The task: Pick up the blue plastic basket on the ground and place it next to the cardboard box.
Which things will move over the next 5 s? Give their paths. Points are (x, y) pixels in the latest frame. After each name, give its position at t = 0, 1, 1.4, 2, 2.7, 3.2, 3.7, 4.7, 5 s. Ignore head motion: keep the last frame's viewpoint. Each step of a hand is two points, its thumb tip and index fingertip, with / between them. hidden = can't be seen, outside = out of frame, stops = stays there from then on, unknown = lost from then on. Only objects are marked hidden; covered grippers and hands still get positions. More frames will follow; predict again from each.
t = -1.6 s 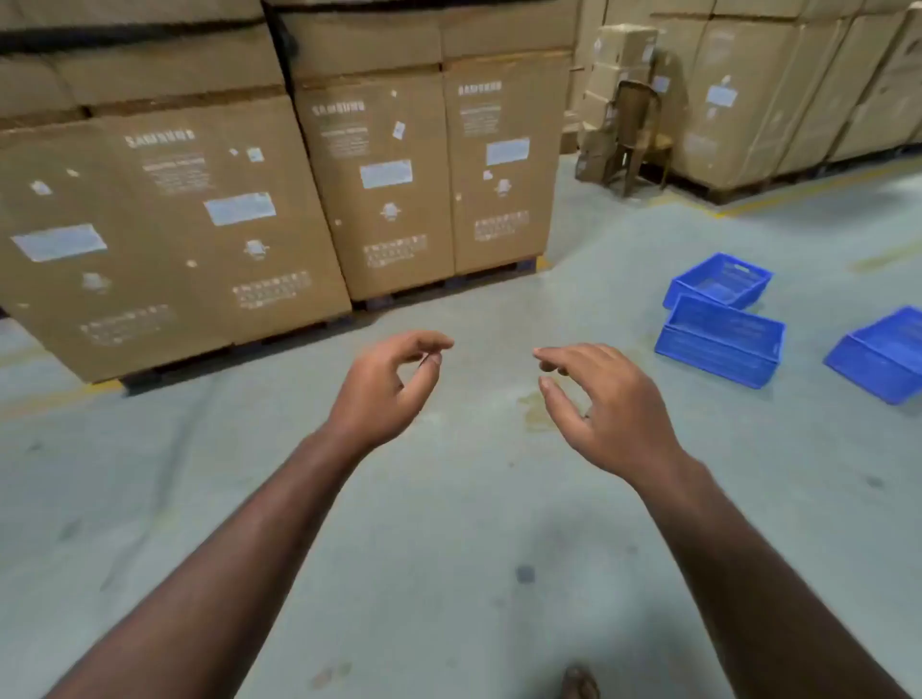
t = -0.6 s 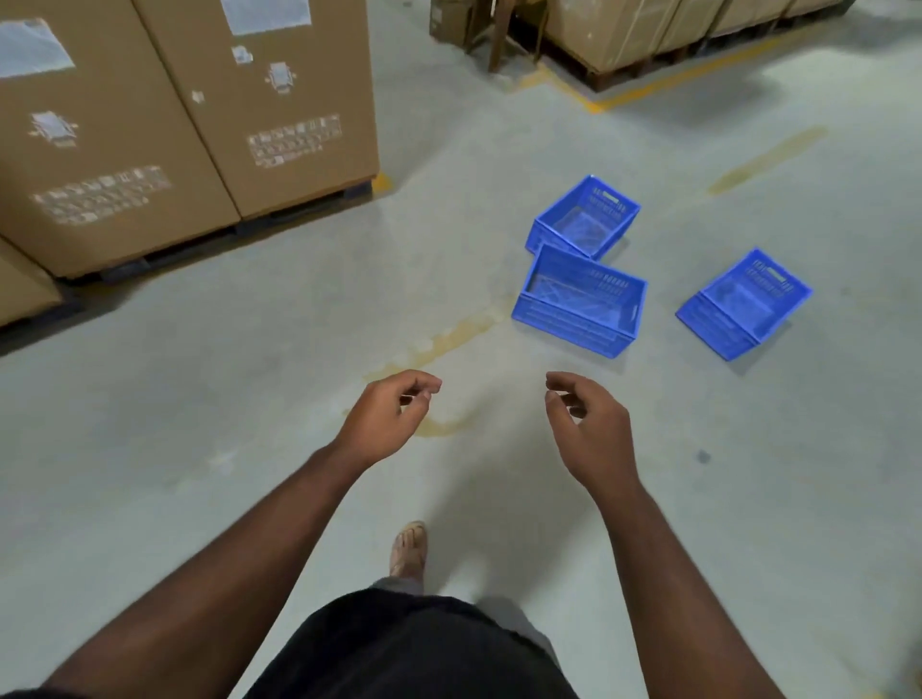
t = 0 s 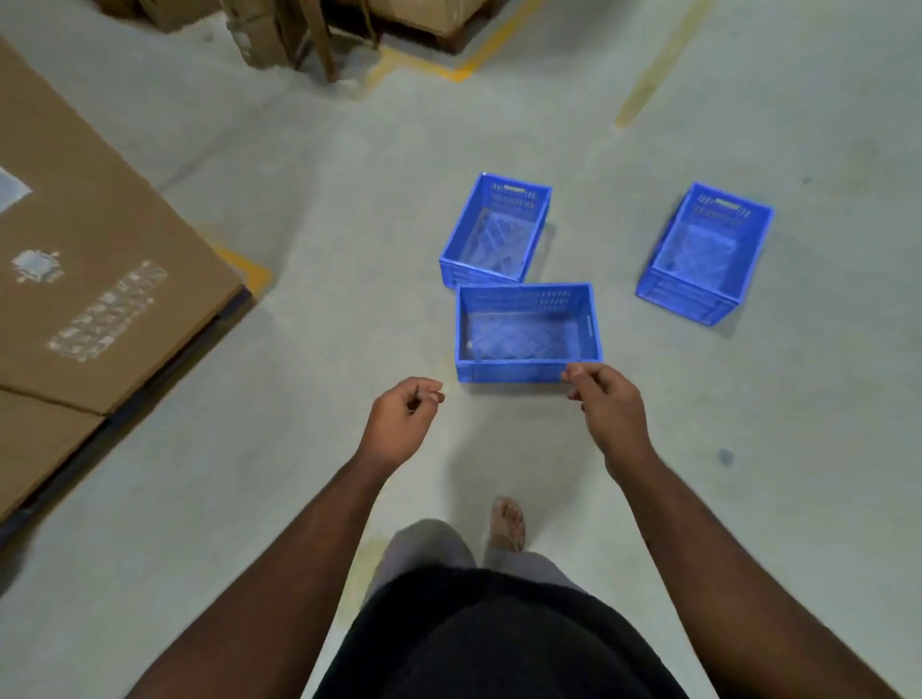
blue plastic basket: (527, 333) (523, 327) (522, 336) (505, 310) (409, 371) (266, 697) outside outside outside
left hand: (429, 400)/(440, 394) (496, 312)/(470, 305) (470, 319)/(458, 321) (420, 315)/(422, 314) (304, 522)/(302, 508) outside outside unknown
right hand: (571, 373)/(564, 377) (566, 320)/(590, 314) (577, 327)/(590, 330) (586, 286)/(593, 282) (519, 276)/(514, 279) (348, 515)/(340, 505) outside outside outside

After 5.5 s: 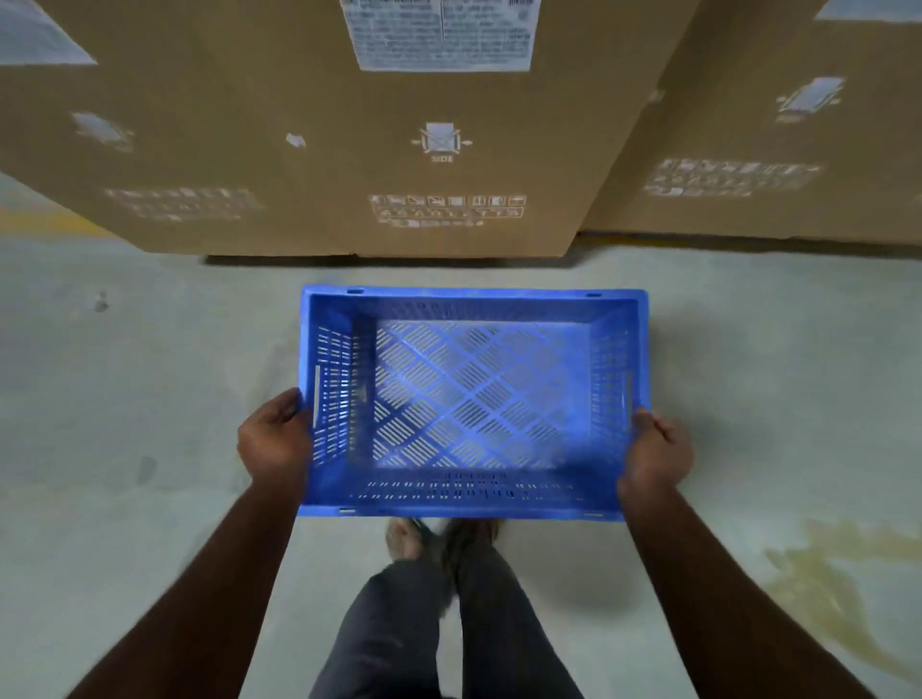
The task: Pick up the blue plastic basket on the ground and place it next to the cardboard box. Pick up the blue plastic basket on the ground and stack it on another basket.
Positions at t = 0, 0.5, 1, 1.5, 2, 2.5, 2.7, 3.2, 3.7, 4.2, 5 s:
blue plastic basket: (474, 402) (460, 374) (461, 362) (456, 362) (457, 355) stops
left hand: (307, 415)/(304, 396) (370, 361)/(367, 359) (372, 371)/(373, 354) (370, 370)/(371, 349) (406, 390)/(412, 383) (505, 525)/(524, 526) (694, 663)/(719, 674) outside outside outside outside
right hand: (637, 410)/(638, 410) (546, 377)/(548, 374) (543, 376)/(550, 359) (540, 389)/(548, 361) (497, 412)/(487, 399) outside/(698, 672) outside outside outside outside outside

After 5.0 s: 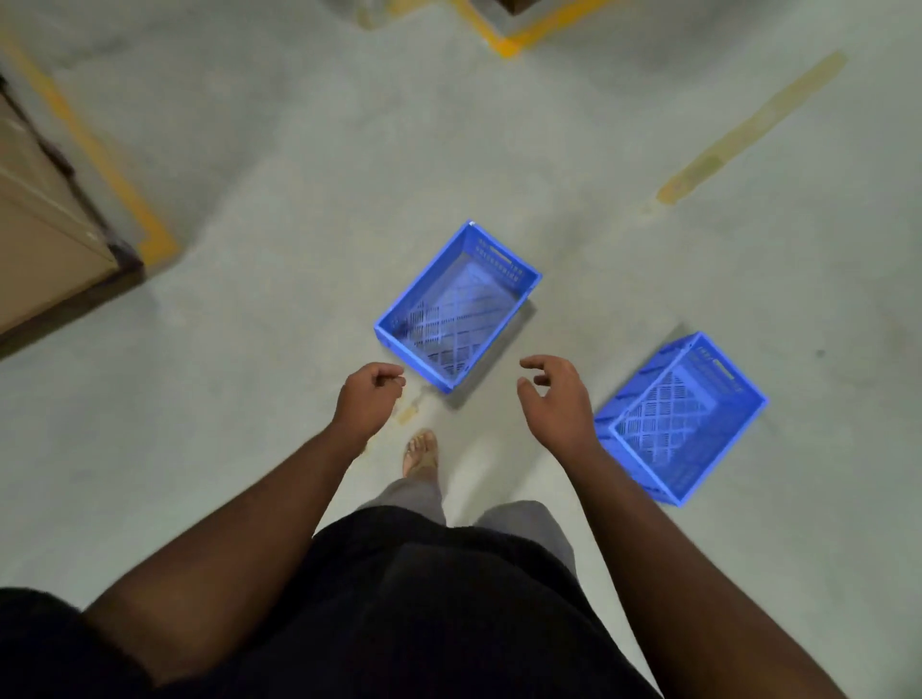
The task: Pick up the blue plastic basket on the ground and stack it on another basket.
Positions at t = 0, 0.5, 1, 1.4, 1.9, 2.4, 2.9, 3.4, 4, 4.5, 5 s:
blue plastic basket with a white corner mark: (457, 307) (457, 307) (456, 307) (435, 340) (327, 395) (308, 597) outside outside outside hidden hidden
left hand: (399, 386)/(402, 375) (438, 321)/(427, 319) (415, 350)/(414, 349) (377, 403)/(367, 408) (294, 612)/(270, 601) outside outside outside unknown
right hand: (523, 381)/(523, 364) (500, 266)/(499, 256) (506, 280)/(507, 255) (501, 269)/(489, 256) (396, 242)/(362, 218) (298, 404)/(239, 397) outside outside unknown

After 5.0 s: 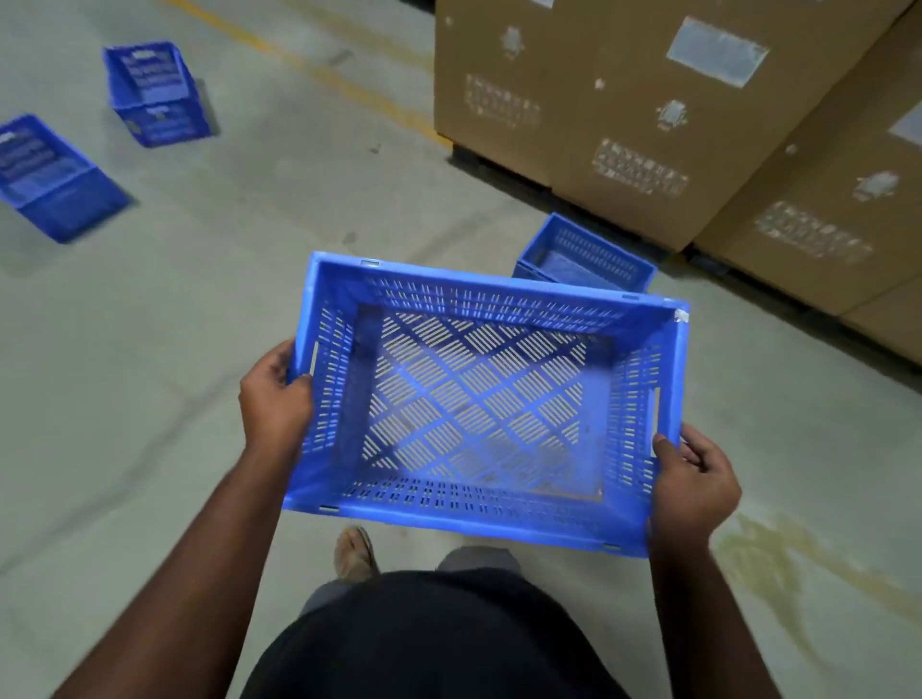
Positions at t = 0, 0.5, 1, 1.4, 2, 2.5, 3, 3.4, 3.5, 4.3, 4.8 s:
blue plastic basket with a white corner mark: (486, 404) (545, 256) (616, 156) (621, 174) (615, 223) (614, 223) (616, 218) (609, 228) stops
left hand: (312, 387)/(316, 341) (422, 203)/(434, 174) (521, 116)/(538, 91) (557, 143)/(571, 129) (559, 197)/(561, 189) (541, 236)/(550, 231) (557, 227)/(557, 227) (550, 240)/(550, 239) (549, 242)/(549, 241) (550, 245)/(550, 246) (552, 243)/(560, 238)
right hand: (662, 436)/(683, 424) (671, 306)/(690, 306) (722, 193)/(740, 198) (688, 219)/(702, 219) (666, 252)/(677, 250) (633, 273)/(631, 267) (632, 262)/(631, 263) (619, 277)/(621, 276) (620, 278)/(622, 277) (620, 283)/(622, 278) (618, 271)/(626, 269)

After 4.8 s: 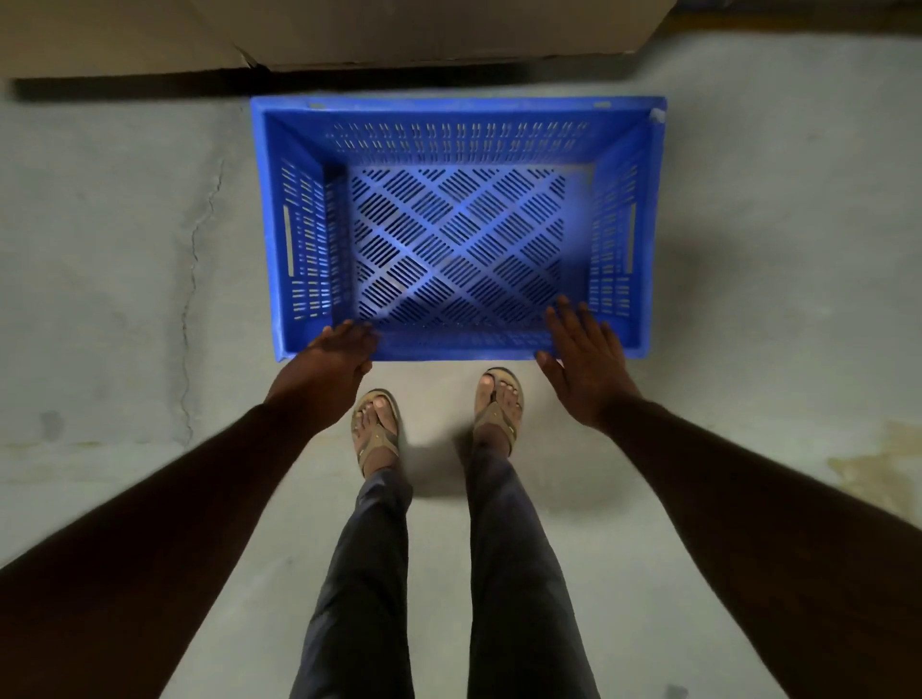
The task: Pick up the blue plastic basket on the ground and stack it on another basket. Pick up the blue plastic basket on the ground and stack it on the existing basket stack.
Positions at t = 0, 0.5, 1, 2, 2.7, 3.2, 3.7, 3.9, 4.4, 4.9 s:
left hand: (360, 367)/(367, 333) outside/(377, 661) unknown
right hand: (542, 352)/(553, 308) outside unknown

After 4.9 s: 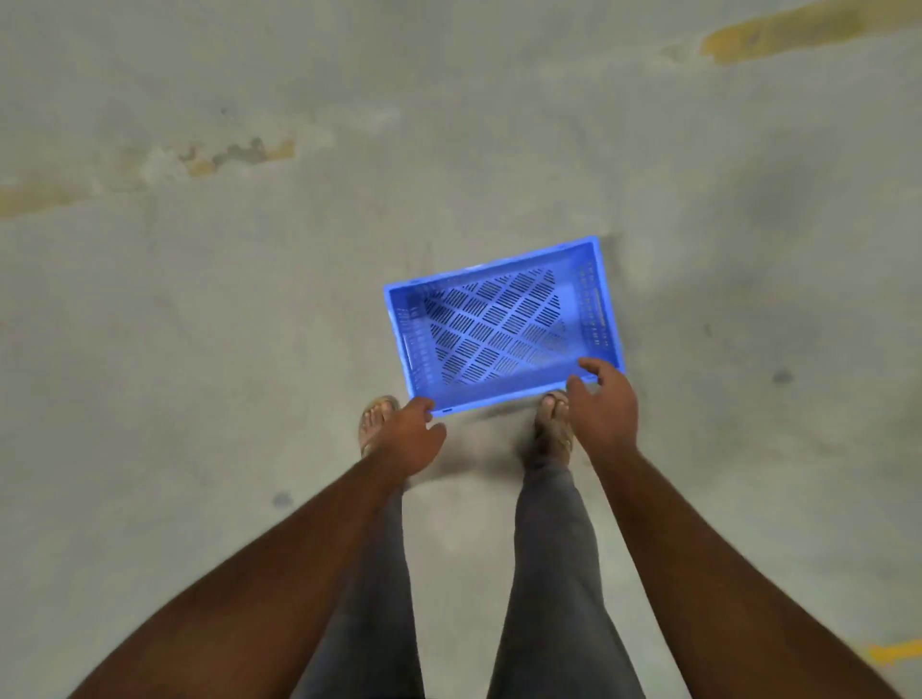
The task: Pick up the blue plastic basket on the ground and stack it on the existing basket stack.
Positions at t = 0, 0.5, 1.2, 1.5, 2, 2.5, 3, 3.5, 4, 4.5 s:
blue plastic basket: (503, 326) (506, 326) (459, 385) (264, 433) outside outside outside outside outside outside
left hand: (440, 425)/(436, 411) (443, 359)/(408, 373) (293, 478)/(290, 468) (18, 658)/(6, 641) outside outside outside outside outside outside
right hand: (574, 381)/(578, 366) (575, 342)/(613, 322) (596, 364)/(615, 350) (435, 400)/(494, 346) outside outside outside outside outside outside

